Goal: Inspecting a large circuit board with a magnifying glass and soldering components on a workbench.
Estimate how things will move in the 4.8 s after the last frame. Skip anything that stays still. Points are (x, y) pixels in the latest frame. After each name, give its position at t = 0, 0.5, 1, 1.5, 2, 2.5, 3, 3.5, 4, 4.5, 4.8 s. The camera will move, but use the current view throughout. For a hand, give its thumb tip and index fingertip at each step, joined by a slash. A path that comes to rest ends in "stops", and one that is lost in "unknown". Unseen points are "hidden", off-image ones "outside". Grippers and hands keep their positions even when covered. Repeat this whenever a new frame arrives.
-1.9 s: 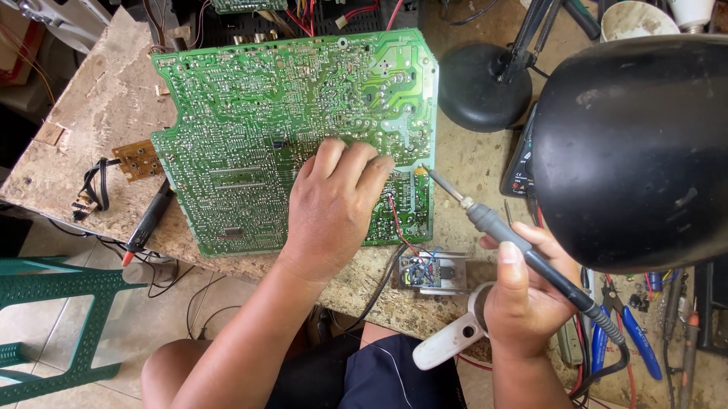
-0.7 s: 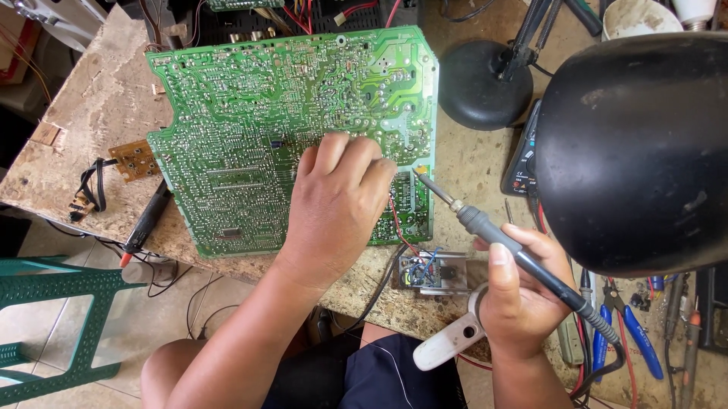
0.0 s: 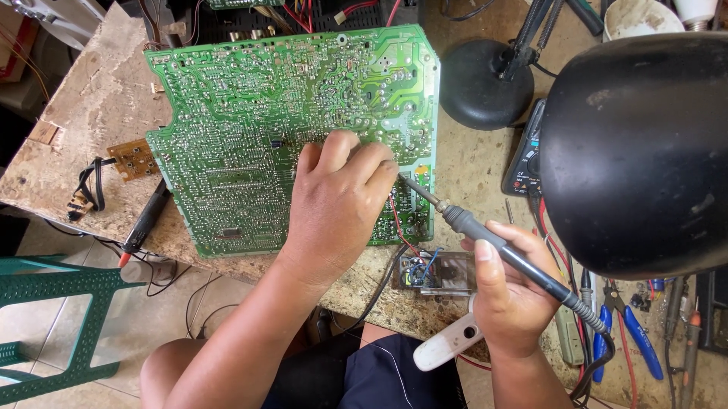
grey and black soldering iron: (494, 242) (494, 240) (499, 242) (511, 241) (568, 270) outside outside outside hidden hidden hidden
white magnifying glass: (466, 332) (466, 332) (466, 332) (466, 332) (466, 332) (466, 332) (477, 326) (375, 268) (375, 244) (381, 250) (381, 246)
left hand: (377, 158)/(376, 179) (382, 155)/(377, 176) (381, 156)/(379, 175) (380, 157)/(378, 176) (376, 151)/(381, 174) (410, 206)/(391, 182) (478, 366)/(459, 319) (363, 299)/(337, 266) (362, 264)/(332, 234) (362, 270)/(338, 242) (361, 265)/(336, 240)
right hand: (483, 246)/(491, 229) (483, 244)/(493, 226) (489, 246)/(498, 228) (502, 245)/(513, 229) (564, 276)/(564, 253) outside outside (627, 356)/(664, 352) (609, 329)/(629, 319) (613, 330)/(619, 319) (613, 328)/(616, 319)

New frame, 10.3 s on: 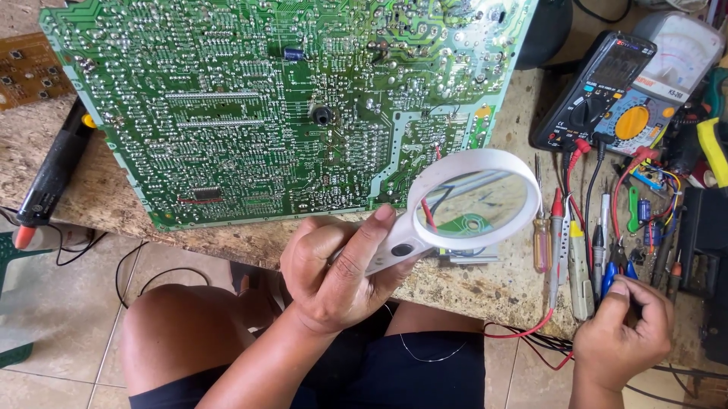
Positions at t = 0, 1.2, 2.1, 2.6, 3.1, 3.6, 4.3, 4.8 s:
white magnifying glass: (431, 225) (432, 226) (453, 221) (455, 226) (453, 226) stops
left hand: (408, 255)/(381, 213) (409, 257)/(378, 214) (423, 252)/(394, 208) (422, 255)/(395, 212) stops

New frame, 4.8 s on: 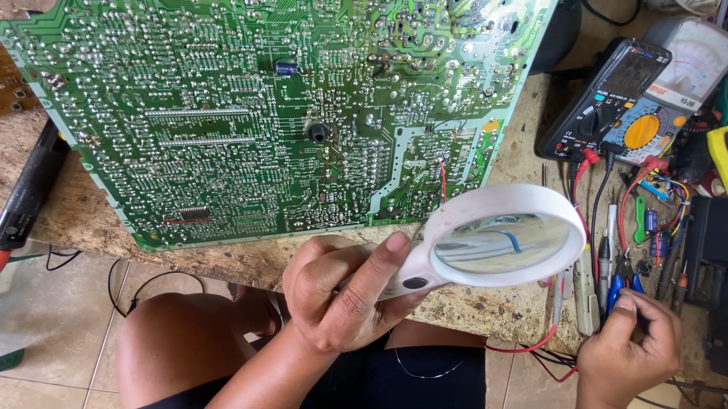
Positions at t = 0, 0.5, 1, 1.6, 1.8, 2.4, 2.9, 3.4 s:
white magnifying glass: (455, 256) (456, 255) (461, 257) (392, 251) (265, 318) (115, 387) outside outside
left hand: (426, 286)/(393, 242) (429, 284)/(392, 240) (423, 288)/(397, 243) (390, 279)/(338, 245) (304, 336)/(217, 320) (166, 405)/(70, 404) outside outside
right hand: (628, 304)/(628, 293) (630, 303)/(629, 294) (629, 300)/(629, 293) (633, 303)/(641, 293) (644, 323)/(655, 311) (662, 387)/(647, 362) outside/(630, 382) (599, 385)/(620, 358)

